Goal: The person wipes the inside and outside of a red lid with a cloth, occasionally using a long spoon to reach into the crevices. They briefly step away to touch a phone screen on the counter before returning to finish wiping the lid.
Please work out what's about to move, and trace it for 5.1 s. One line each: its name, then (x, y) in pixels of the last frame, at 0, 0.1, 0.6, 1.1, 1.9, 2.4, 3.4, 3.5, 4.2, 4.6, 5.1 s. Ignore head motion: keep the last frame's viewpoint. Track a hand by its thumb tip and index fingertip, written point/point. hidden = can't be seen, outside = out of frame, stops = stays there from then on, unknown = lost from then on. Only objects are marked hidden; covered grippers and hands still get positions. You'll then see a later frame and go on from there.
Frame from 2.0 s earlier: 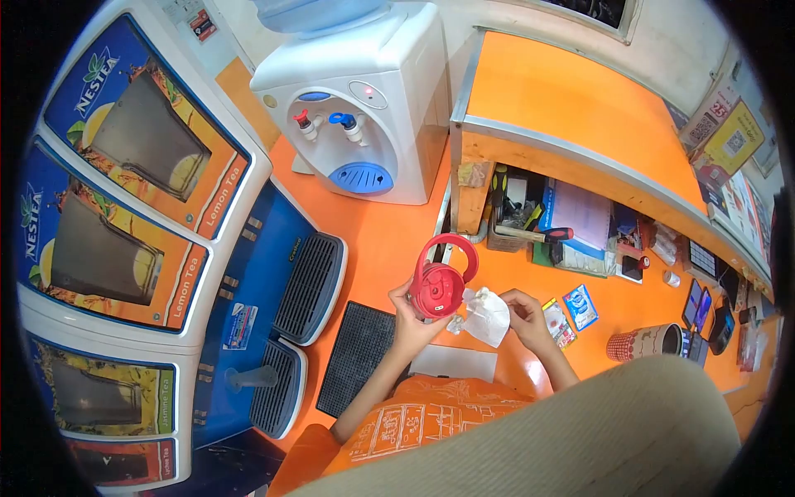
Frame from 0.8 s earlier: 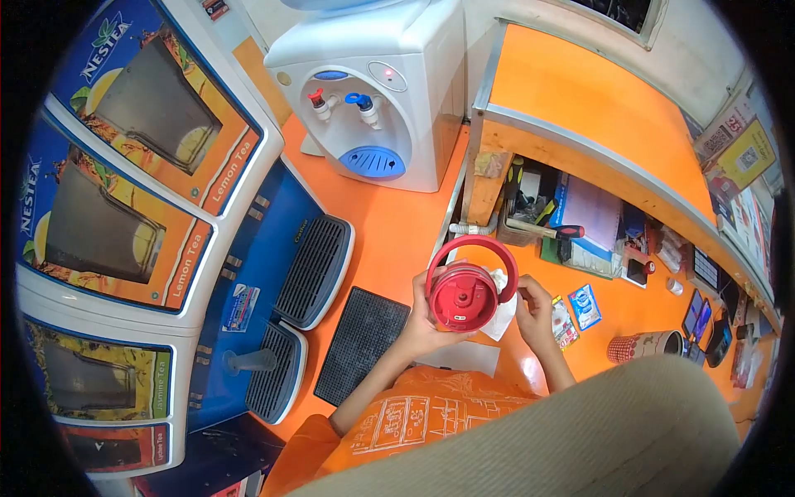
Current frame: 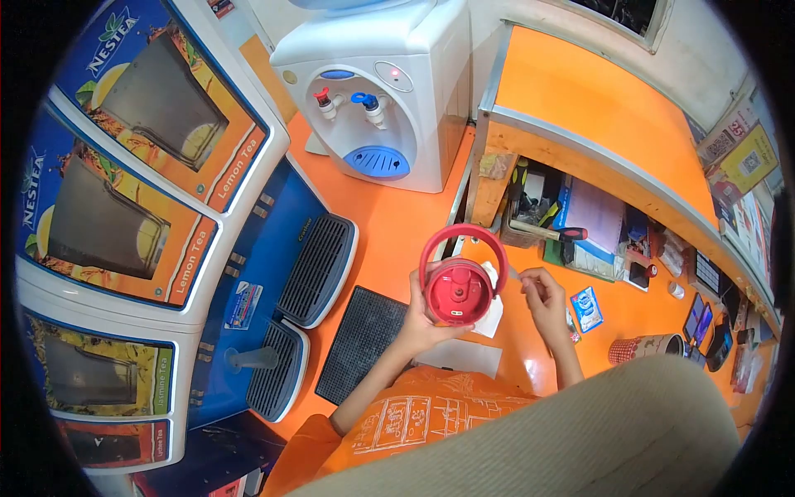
red lid with loop handle: (458, 290) (453, 287) (449, 285) (448, 290) (447, 279) (443, 278) (433, 277) (433, 277) (433, 278) (435, 278) (454, 274)
white wiping cloth: (489, 316) (484, 309) (506, 287) (473, 280) (483, 288) (499, 283) (497, 281) (498, 281) (504, 280) (510, 283) (452, 293)
long metal bar spoon: (529, 292) (532, 287) (528, 296) (522, 307) (514, 319) (537, 300) (529, 297) (530, 297) (535, 290) (522, 297) (498, 311)
left hand: (472, 324)/(439, 262) (468, 321)/(433, 261) (468, 316)/(430, 259) (476, 317)/(442, 266) (468, 303)/(432, 261) (461, 303)/(422, 262) (453, 305)/(414, 255) (454, 307)/(412, 255) (452, 308)/(415, 256) (453, 306)/(415, 255) (467, 320)/(438, 261)
right hand: (523, 279)/(520, 276) (530, 274)/(529, 273) (511, 288)/(515, 283) (475, 310)/(465, 295) (496, 282)/(483, 284) (518, 271)/(510, 275) (515, 273)/(527, 262) (516, 275)/(528, 262) (528, 285)/(534, 275) (519, 299)/(527, 291) (456, 300)/(465, 288)

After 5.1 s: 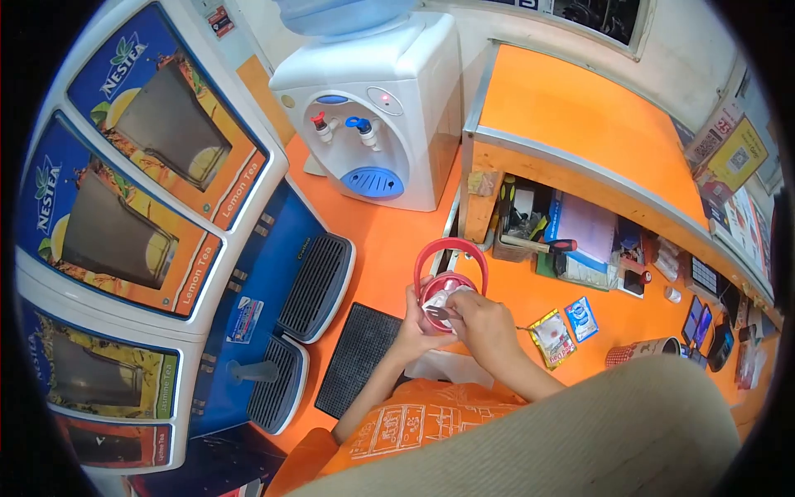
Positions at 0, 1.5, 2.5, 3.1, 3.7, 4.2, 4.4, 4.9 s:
red lid with loop handle: (445, 288) (445, 288) (441, 272) (423, 268) (429, 274) (439, 284) stops
white wiping cloth: (442, 306) (447, 296) (448, 283) (437, 285) (442, 284) (434, 304) (449, 303) (454, 306)
long metal bar spoon: (487, 322) (528, 339) (510, 332) (515, 333) (512, 332) (521, 315) (477, 305) (494, 325)
left hand: (458, 332)/(430, 276) (464, 330)/(440, 276) (455, 299)/(433, 263) (452, 294)/(410, 259) (456, 299)/(414, 263) (448, 313)/(422, 262) (455, 314)/(430, 262) (454, 315)/(433, 265)
right hand: (447, 312)/(454, 301) (463, 323)/(450, 299) (446, 311)/(441, 288) (468, 298)/(460, 278) (464, 300)/(456, 273) (457, 319)/(452, 310) (475, 316)/(470, 307) (479, 309)/(473, 292)

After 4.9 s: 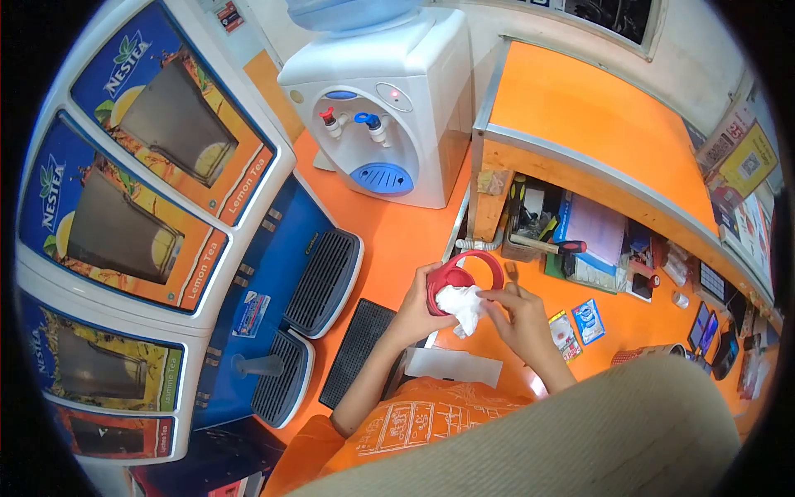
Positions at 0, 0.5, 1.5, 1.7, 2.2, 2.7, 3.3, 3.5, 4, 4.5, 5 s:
red lid with loop handle: (447, 282) (449, 292) (441, 291) (443, 292) (442, 287) (446, 277) (442, 276) (444, 276) (451, 289) (454, 294) (462, 305)
white wiping cloth: (461, 306) (508, 286) (537, 287) (532, 287) (486, 300) (454, 298) (452, 294) (452, 295) (460, 302) (462, 310) (461, 319)
long metal bar spoon: (500, 326) (516, 348) (591, 285) (586, 290) (535, 327) (491, 315) (506, 307) (558, 327) (554, 300) (556, 307) (536, 315)
left hand: (461, 315)/(440, 263) (461, 317)/(437, 266) (462, 325)/(419, 264) (464, 325)/(420, 265) (466, 316)/(426, 259) (465, 316)/(431, 264) (459, 304)/(426, 261) (462, 306)/(429, 263) (468, 327)/(444, 270) (471, 329)/(449, 276) (465, 328)/(455, 286)
right hand: (486, 310)/(480, 292) (516, 293)/(511, 292) (547, 293)/(550, 291) (543, 298)/(552, 294) (507, 327)/(505, 319) (476, 331)/(468, 315) (520, 325)/(504, 302) (510, 323)/(492, 299) (497, 318)/(494, 314) (497, 321)/(499, 320) (484, 328)/(482, 327)

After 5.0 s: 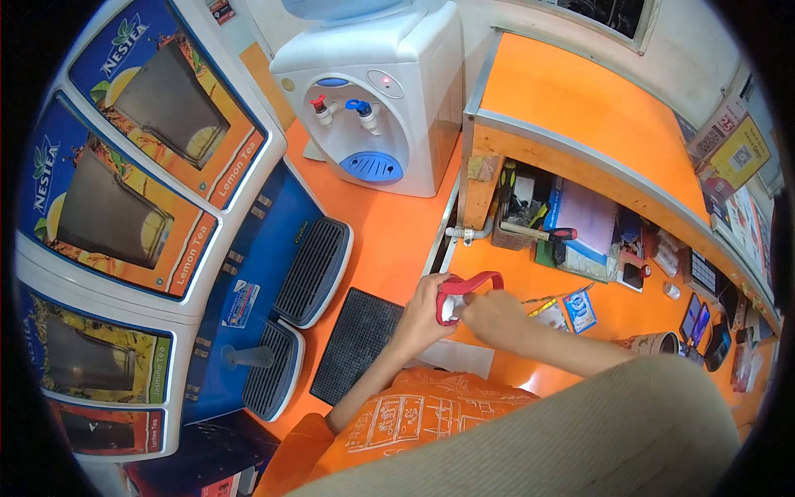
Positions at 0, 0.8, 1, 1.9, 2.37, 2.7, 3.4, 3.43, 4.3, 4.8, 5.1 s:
red lid with loop handle: (453, 291) (454, 290) (443, 282) (443, 286) (435, 276) (433, 280) (424, 279) (424, 279) (429, 277) (431, 279) (436, 279)
white wiping cloth: (452, 306) (454, 304) (441, 296) (443, 298) (445, 292) (461, 286) (491, 290) (492, 290) (492, 287) (465, 309) (451, 294)
long metal bar spoon: (528, 301) (507, 334) (496, 327) (512, 297) (476, 292) (493, 297) (527, 307) (527, 308) (531, 325) (492, 302) (502, 293)
left hand: (457, 315)/(445, 272) (456, 306)/(442, 272) (444, 297)/(430, 264) (445, 306)/(431, 267) (447, 302)/(426, 257) (446, 300)/(425, 255) (441, 300)/(403, 257) (441, 300)/(403, 257) (447, 301)/(410, 256) (451, 300)/(416, 256) (457, 304)/(426, 259)
right hand: (475, 315)/(474, 314) (461, 323)/(461, 319) (455, 309)/(458, 303) (459, 305)/(456, 302) (474, 304)/(464, 288) (470, 293)/(465, 283) (501, 287)/(500, 293) (501, 286)/(499, 293) (493, 284)/(494, 282) (473, 310)/(481, 300) (460, 285)/(461, 272)

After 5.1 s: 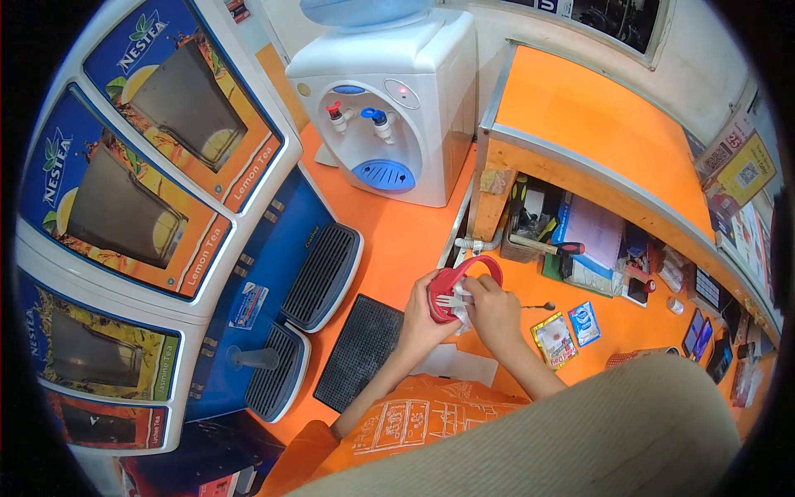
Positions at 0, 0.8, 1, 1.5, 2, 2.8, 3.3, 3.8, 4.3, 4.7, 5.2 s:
white wiping cloth: (460, 304) (461, 303) (459, 307) (456, 312) (452, 287) (450, 287) (454, 321) (453, 316) (491, 310) (520, 306) (498, 299)
long metal bar spoon: (509, 306) (549, 324) (539, 317) (522, 330) (520, 307) (515, 305) (526, 317) hidden hidden hidden hidden
left hand: (465, 315)/(436, 270) (463, 315)/(431, 273) (463, 320)/(436, 277) (460, 316)/(438, 279) (460, 308)/(436, 268) (463, 309)/(440, 273) (456, 321)/(446, 286) (447, 319)/(444, 275) (457, 315)/(438, 273) (456, 313)/(430, 272) (442, 298)/(441, 279)
right hand: (468, 296)/(470, 283) (498, 314)/(492, 304) (485, 310)/(483, 305) (473, 321)/(469, 310) (468, 300)/(469, 294) (466, 297)/(467, 291) (460, 313)/(464, 314) (466, 319)/(461, 317) (502, 321)/(498, 319) (530, 323)/(524, 313) (512, 312)/(510, 306)

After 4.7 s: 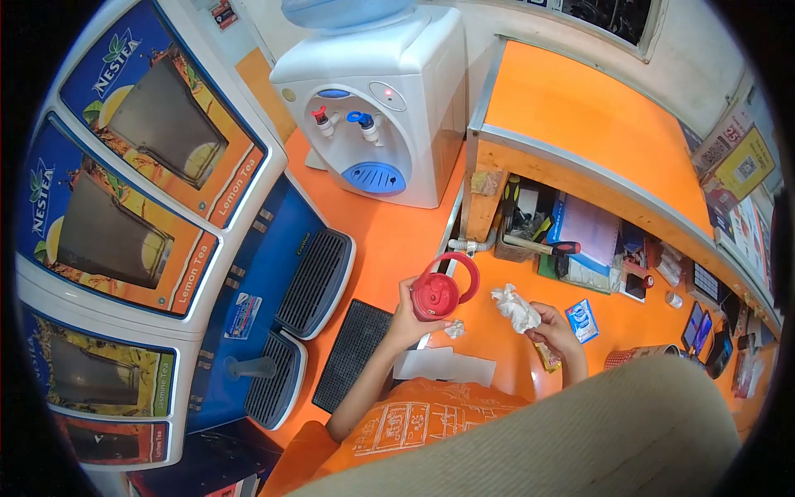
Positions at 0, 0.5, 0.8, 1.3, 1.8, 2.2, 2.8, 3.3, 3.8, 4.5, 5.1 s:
red lid with loop handle: (435, 296) (439, 290) (441, 290) (410, 278) (425, 294) (437, 294) (429, 302) (431, 302) (437, 300) (432, 299) (429, 300)
white wiping cloth: (515, 308) (493, 303) (473, 300) (423, 298) (442, 313) (458, 321) (458, 329) (458, 333) (468, 305) (454, 333) (489, 302)
long metal bar spoon: hidden hidden hidden (508, 314) (504, 353) stops
left hand: (451, 317)/(423, 277) (436, 302)/(435, 283) (449, 308)/(441, 280) (417, 295)/(400, 273) (434, 308)/(410, 281) (439, 313)/(425, 283) (420, 297)/(421, 273) (430, 300)/(429, 274) (450, 310)/(444, 277) (415, 283)/(423, 261) (404, 275)/(415, 252)
right hand: (526, 325)/(520, 315) (507, 315)/(505, 309) (492, 317)/(490, 301) (510, 310)/(508, 301) (463, 321)/(458, 293) (456, 328)/(451, 309) (455, 332)/(461, 314) (446, 334)/(462, 328) (458, 304)/(472, 298) (457, 334)/(458, 324) (494, 295)/(481, 289)

